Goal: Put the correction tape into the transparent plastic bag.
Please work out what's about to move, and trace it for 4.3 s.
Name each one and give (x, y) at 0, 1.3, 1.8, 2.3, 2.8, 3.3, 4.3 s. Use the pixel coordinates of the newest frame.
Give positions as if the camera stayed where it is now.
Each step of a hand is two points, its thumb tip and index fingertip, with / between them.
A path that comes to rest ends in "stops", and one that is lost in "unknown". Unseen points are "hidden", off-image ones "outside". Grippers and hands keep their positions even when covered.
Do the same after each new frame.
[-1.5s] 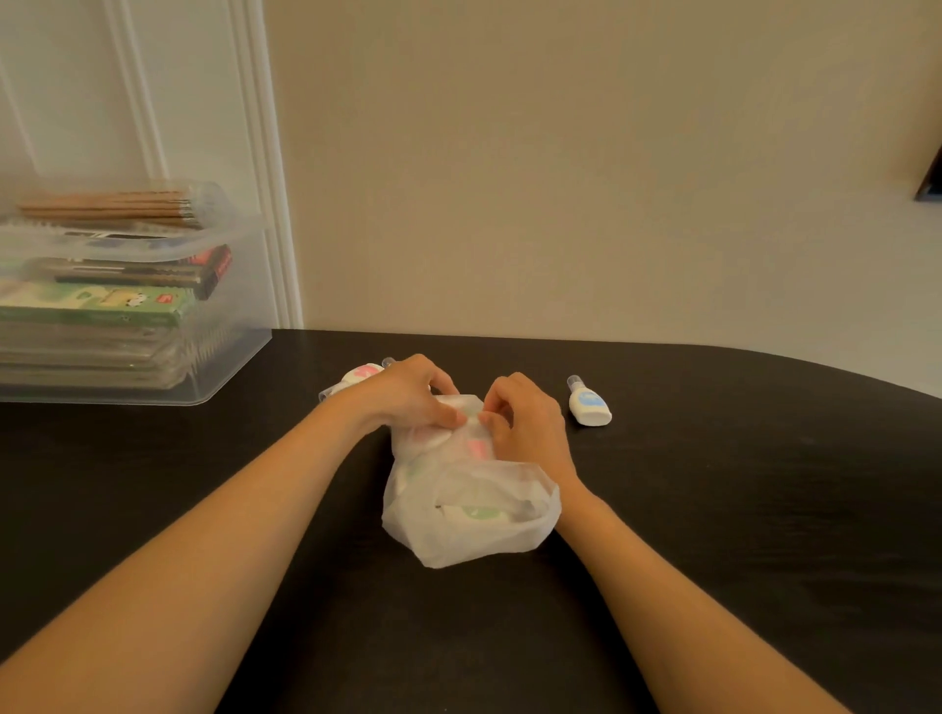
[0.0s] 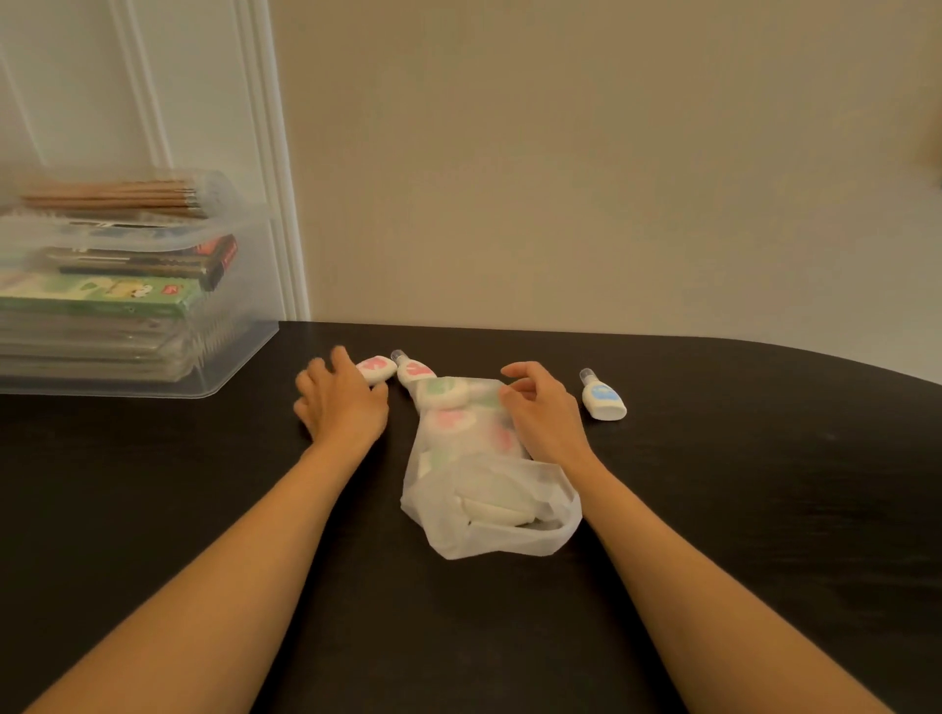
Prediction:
translucent plastic bag: (483, 471) (494, 467) (483, 446) (483, 443) (468, 438) (472, 433) (457, 452)
pink-label correction tape: (372, 369) (624, 415) (517, 485) (498, 471) hidden hidden hidden
left hand: (379, 379)/(346, 353) (476, 434)/(472, 386) (458, 451)/(457, 470) (452, 418)/(453, 427) (415, 428)/(424, 428) (455, 424)/(450, 427) (412, 434)/(436, 410)
right hand: (506, 384)/(500, 364) (589, 408)/(598, 417) (504, 494)/(534, 467) (514, 480)/(501, 456) (493, 484)/(486, 456) (492, 428)/(490, 424) (478, 460)/(458, 454)

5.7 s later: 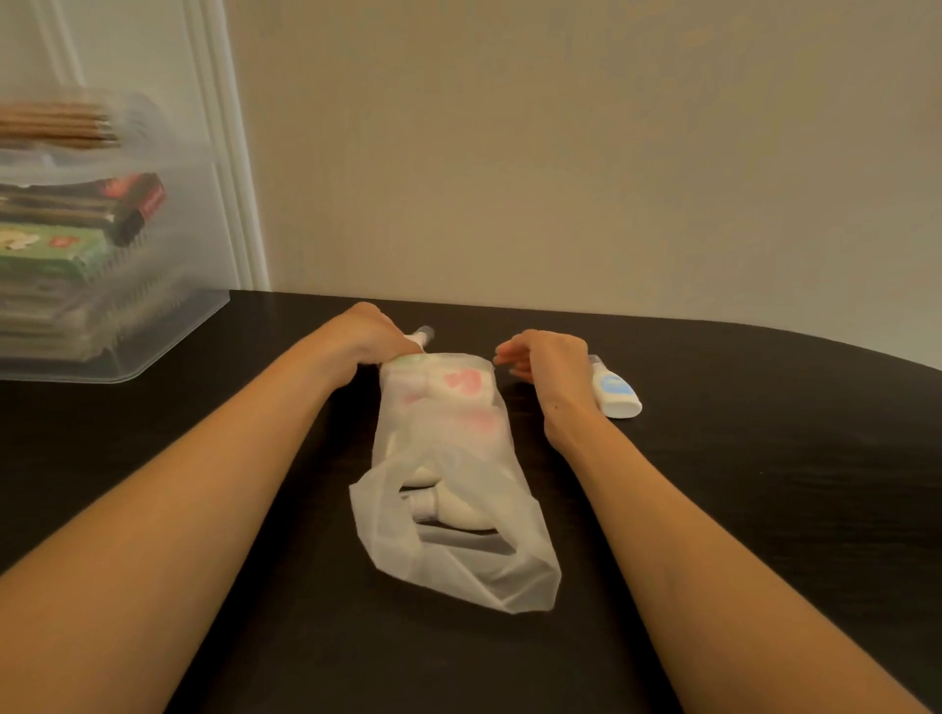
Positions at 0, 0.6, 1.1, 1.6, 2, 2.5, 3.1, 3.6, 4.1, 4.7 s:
translucent plastic bag: (450, 471) (450, 471) (450, 471) (455, 433) (458, 438) (457, 434) (451, 438) (462, 442) (480, 433) (502, 400)
pink-label correction tape: (409, 345) (431, 297) (512, 448) (470, 495) (457, 478) hidden hidden hidden hidden hidden
left hand: (433, 342)/(401, 343) (450, 289)/(424, 272) (467, 384)/(495, 356) (418, 431)/(415, 435) (441, 410)/(436, 436) (469, 450)/(425, 425) (408, 432)/(382, 382) (421, 437)/(438, 399) (419, 402)/(445, 386) (459, 377)/(470, 343)
right hand: (516, 347)/(498, 352) (581, 333)/(571, 332) (570, 434)/(561, 425) (528, 480)/(532, 473) (455, 471)/(469, 462) (476, 460)/(524, 363) (525, 472)/(537, 481) (491, 481)/(472, 475) (551, 432)/(540, 395) (601, 386)/(590, 368)

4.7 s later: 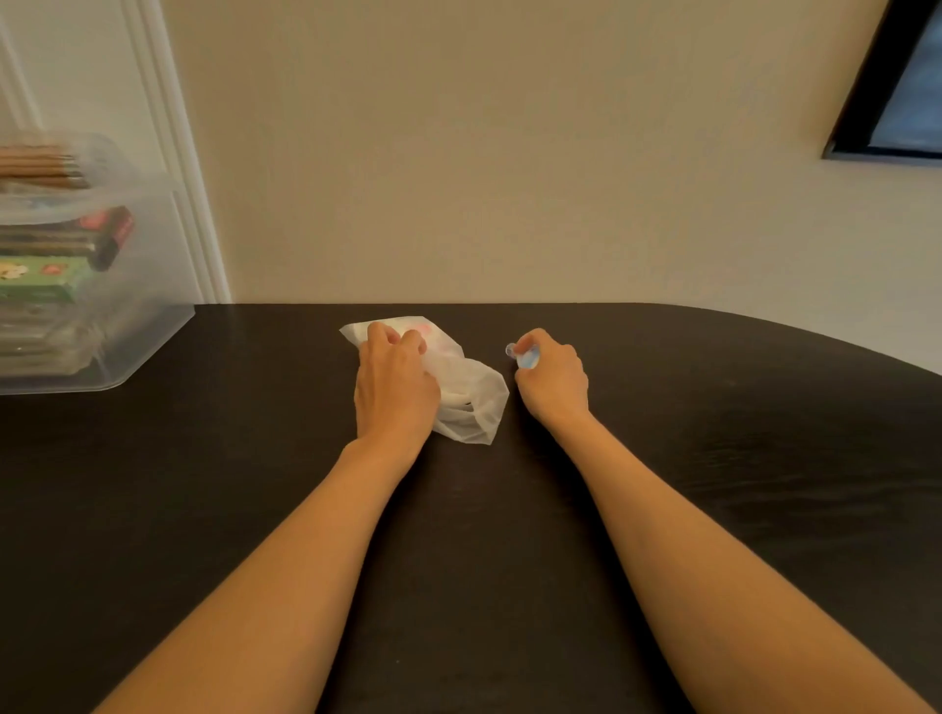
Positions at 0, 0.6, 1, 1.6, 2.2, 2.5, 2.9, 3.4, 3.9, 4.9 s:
translucent plastic bag: (447, 380) (427, 382) (420, 377) (401, 368) (412, 374) (420, 378) (423, 374) (428, 385) (428, 383) (420, 391)
blue-label correction tape: (527, 358) (490, 407) (468, 422) (425, 380) (431, 388) (425, 384) (423, 364) (430, 366) (435, 360) (427, 358)
left hand: (406, 360)/(413, 332) (407, 395)/(402, 388) (405, 388)/(401, 409) (366, 355)/(372, 376) (442, 395)/(404, 375) (435, 376)/(393, 367) (397, 375)/(409, 349) (396, 380)/(404, 359) (392, 383)/(396, 343) (400, 397)/(382, 363)
right hand: (523, 360)/(514, 346) (482, 390)/(474, 396) (451, 434)/(449, 394) (405, 380)/(433, 348) (462, 383)/(455, 380) (470, 389)/(472, 394) (474, 384)/(484, 392) (457, 407)/(459, 417) (466, 387)/(465, 402) (467, 401)/(472, 387)

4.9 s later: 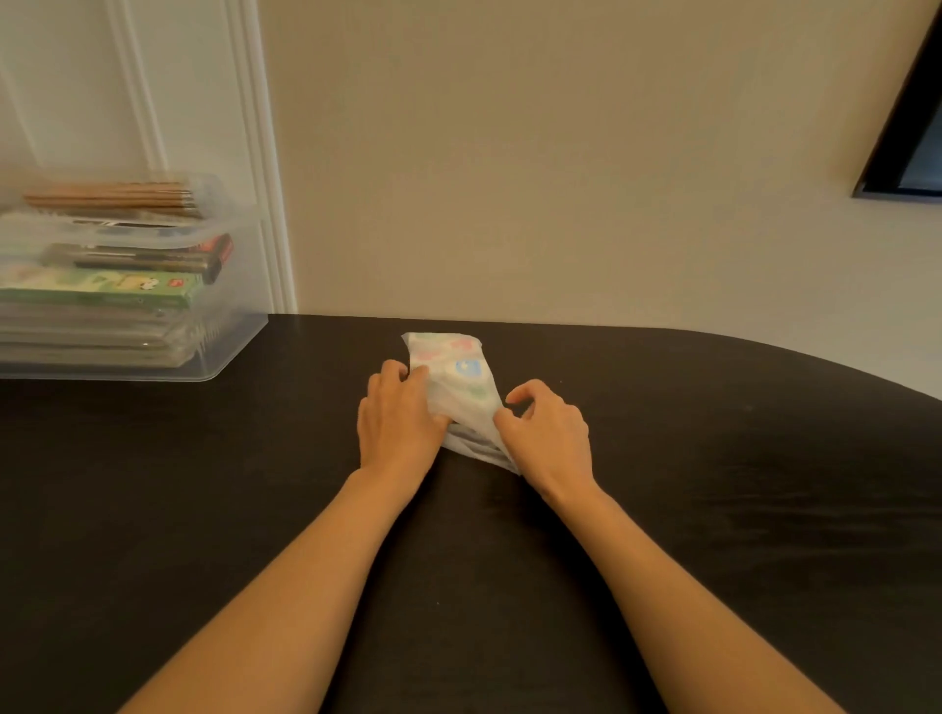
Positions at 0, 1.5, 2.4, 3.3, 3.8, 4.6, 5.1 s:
translucent plastic bag: (461, 396) (458, 415) (457, 420) (451, 404) (451, 397) (447, 382) (449, 385)
left hand: (443, 400)/(429, 371) (409, 463)/(434, 439) (387, 418)/(377, 418) (418, 437)/(417, 433) (405, 441)/(382, 394) (409, 401)/(421, 404) (418, 426)/(422, 393)
right hand: (500, 406)/(506, 395) (524, 451)/(509, 441) (535, 431)/(530, 431) (502, 437)/(499, 433) (503, 448)/(529, 397) (517, 390)/(495, 400) (494, 417)/(488, 390)

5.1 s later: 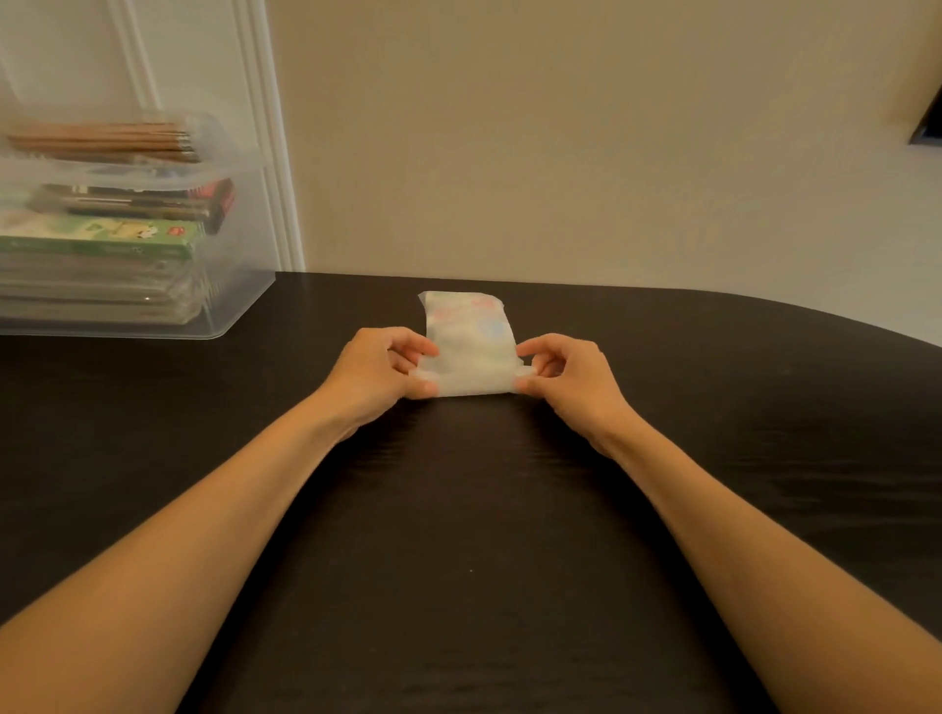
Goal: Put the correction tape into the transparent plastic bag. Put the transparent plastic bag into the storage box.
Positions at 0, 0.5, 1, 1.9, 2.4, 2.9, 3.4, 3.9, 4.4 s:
translucent plastic bag: (471, 345) (476, 326) (494, 342) (530, 394) (507, 386) (335, 153) (99, 63) (128, 200) (131, 178)
blue-label correction tape: (490, 327) (512, 332) (535, 337) (554, 362) (539, 352) (370, 126) (129, 47) (161, 182) (154, 157)
left hand: (438, 387)/(443, 353) (436, 356)/(445, 353) (522, 397)/(531, 410) (446, 375)/(431, 348) (457, 345)/(448, 349) (262, 81)/(280, 111) outside/(49, 25) (82, 143)/(105, 177) (98, 135)/(138, 144)
right hand: (519, 378)/(513, 349) (533, 343)/(536, 342) (553, 356)/(553, 375) (606, 396)/(612, 394) (584, 388)/(580, 382) (404, 154)/(386, 147) (200, 83)/(178, 48) (208, 166)/(178, 168) (178, 120)/(167, 120)

